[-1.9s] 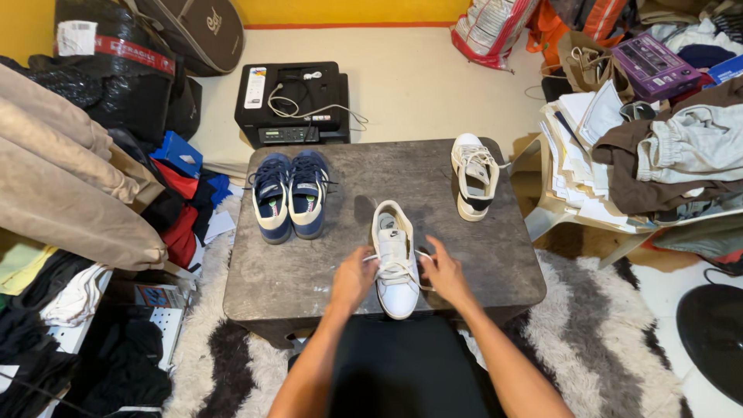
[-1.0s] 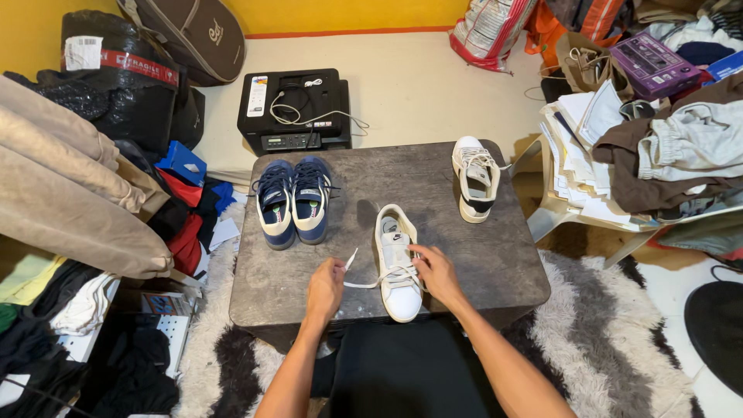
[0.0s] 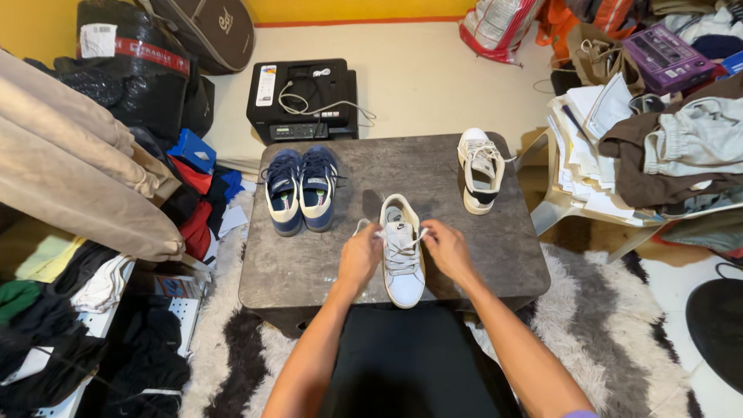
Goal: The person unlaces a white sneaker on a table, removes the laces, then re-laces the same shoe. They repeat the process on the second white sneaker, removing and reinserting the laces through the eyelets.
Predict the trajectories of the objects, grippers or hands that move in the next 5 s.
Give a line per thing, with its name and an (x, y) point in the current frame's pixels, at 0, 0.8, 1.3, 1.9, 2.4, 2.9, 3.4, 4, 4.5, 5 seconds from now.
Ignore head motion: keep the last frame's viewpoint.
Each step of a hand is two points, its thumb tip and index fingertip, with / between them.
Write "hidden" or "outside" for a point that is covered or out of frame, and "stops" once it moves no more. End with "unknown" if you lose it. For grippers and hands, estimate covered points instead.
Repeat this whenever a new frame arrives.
white shoelace: (402, 254) (398, 257) (399, 255) (401, 256) (400, 254) (405, 249) (405, 247) (415, 254) (404, 247) (419, 256)
left hand: (381, 241)/(380, 227) (389, 260)/(384, 262) (385, 257)/(382, 258) (388, 257)/(381, 254) (389, 257)/(380, 254) (415, 260)/(410, 259) (409, 259)/(407, 257) stops
right hand: (425, 236)/(424, 224) (414, 257)/(417, 256) (417, 255)/(423, 255) (423, 257)/(424, 259) (420, 255)/(422, 255) (419, 256)/(420, 252) (416, 254)/(419, 248) (450, 261)/(455, 263) (415, 252)/(417, 252) (447, 265)/(451, 254)

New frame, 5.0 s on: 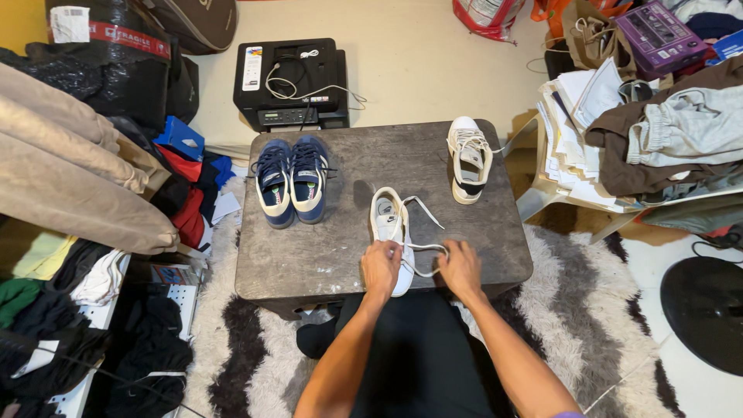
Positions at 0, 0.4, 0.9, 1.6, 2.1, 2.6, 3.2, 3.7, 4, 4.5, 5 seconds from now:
white shoelace: (413, 247) (402, 243) (420, 264) (392, 253) (389, 255) (389, 252) (384, 251) stops
left hand: (400, 248)/(397, 249) (404, 253)/(400, 251) (401, 253)/(396, 254) (381, 249)/(376, 253) (377, 252)/(374, 251) (374, 251)/(374, 252) (377, 255)/(373, 256) (375, 248)/(374, 248) (377, 251)/(373, 251) (379, 246)/(375, 245) (376, 252)/(371, 244)
right hand: (441, 256)/(446, 245) (411, 247)/(412, 245) (454, 255)/(455, 254) (409, 248)/(405, 242) (396, 253)/(390, 249) (379, 265)/(388, 250) (382, 245)/(385, 246) (384, 255)/(388, 252) stops

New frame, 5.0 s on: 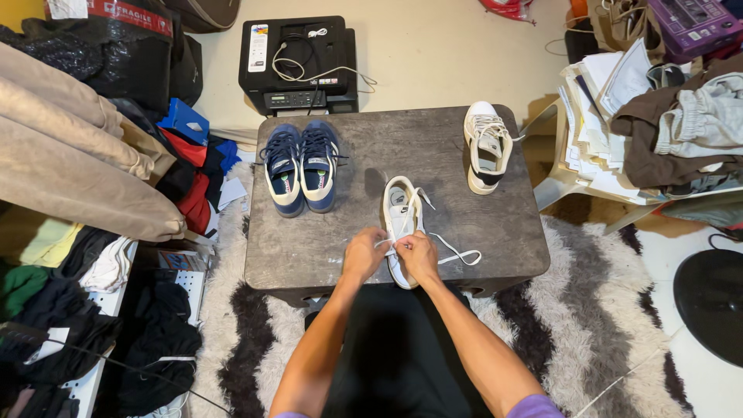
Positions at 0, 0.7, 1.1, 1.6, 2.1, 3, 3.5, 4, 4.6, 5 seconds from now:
left hand: (387, 244)/(382, 236) (382, 245)/(379, 231) (370, 241)/(369, 238) (391, 245)/(387, 234) (360, 242)/(362, 240) (388, 240)/(386, 240) (375, 241)/(373, 236) (374, 237)/(371, 232) (384, 236)/(385, 216) (395, 242)/(387, 218)
right hand: (396, 246)/(400, 245) (395, 246)/(399, 245) (396, 246)/(400, 245) (398, 247)/(399, 246) (396, 246)/(401, 245) (399, 245)/(401, 245) (422, 251)/(424, 240) (431, 238)/(433, 236) (417, 244)/(424, 242) (412, 245)/(419, 238)

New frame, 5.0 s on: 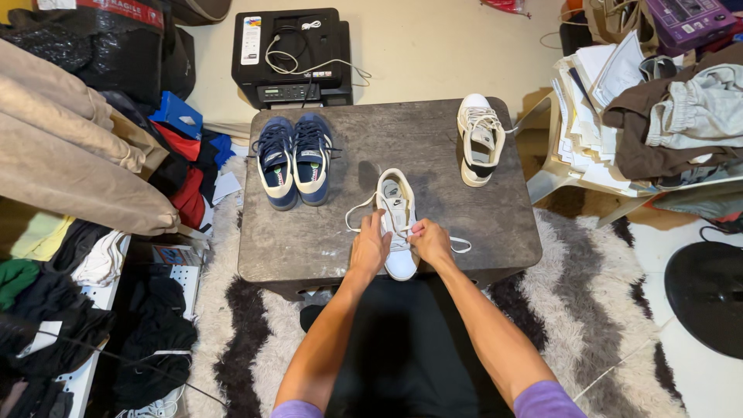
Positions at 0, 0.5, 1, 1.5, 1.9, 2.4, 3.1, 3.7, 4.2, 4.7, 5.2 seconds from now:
white shoelace: (402, 235) (411, 234) (409, 230) (414, 232) (411, 229) (411, 229) (416, 232) (424, 238) (412, 232) (429, 239) (417, 231)
left hand: (391, 235)/(383, 211) (412, 236)/(406, 236) stops
right hand: (409, 239)/(415, 231) (420, 236)/(419, 233) (417, 237)/(418, 238) (422, 249)/(423, 250) (418, 239)/(419, 239) (419, 239)/(422, 240) (430, 240)/(431, 236) (445, 248)/(446, 249) (417, 240)/(417, 233) (456, 242)/(457, 241) (417, 237)/(417, 234)

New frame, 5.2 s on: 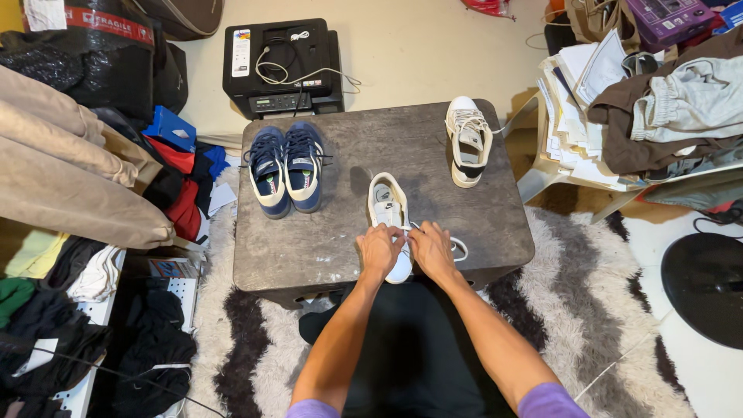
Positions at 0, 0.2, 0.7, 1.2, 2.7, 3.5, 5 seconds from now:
white shoelace: (410, 235) (411, 236) (429, 240) (417, 238) (425, 239) (419, 241) (416, 240)
left hand: (405, 240)/(401, 236) (403, 238)/(400, 234) (394, 234)/(395, 230) (381, 241)/(373, 242) (381, 248)/(375, 244) (366, 248)/(357, 246) (372, 244)/(371, 242)
right hand: (411, 240)/(410, 237) (418, 242)/(418, 240) (457, 231)/(459, 230) (429, 239)/(429, 232) (388, 248)/(392, 248) stops

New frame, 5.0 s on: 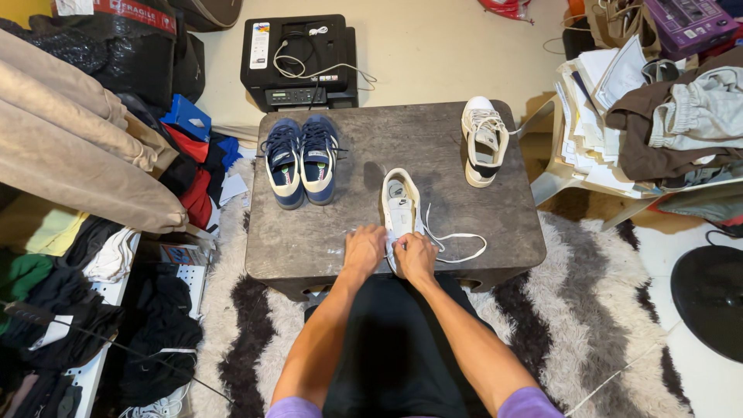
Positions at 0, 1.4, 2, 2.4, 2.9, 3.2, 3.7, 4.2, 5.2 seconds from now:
white shoelace: (428, 237) (426, 238) (391, 240) (396, 244) (397, 248) (406, 244) (401, 242) (408, 224) (411, 220)
left hand: (384, 239)/(384, 237) (391, 246)/(388, 235) (352, 236)/(352, 234) (392, 246)/(388, 238) (363, 234)/(360, 233) (375, 239)/(373, 237) (383, 267)/(376, 244) (382, 183)/(384, 173) (416, 248)/(414, 247)
right hand: (395, 244)/(401, 245) (398, 244)/(402, 244) (396, 244)/(403, 246) (399, 243)/(402, 244) (418, 236)/(418, 232) (421, 254)/(427, 242) (421, 243)/(425, 235) (435, 175)/(431, 170) (422, 250)/(424, 239)

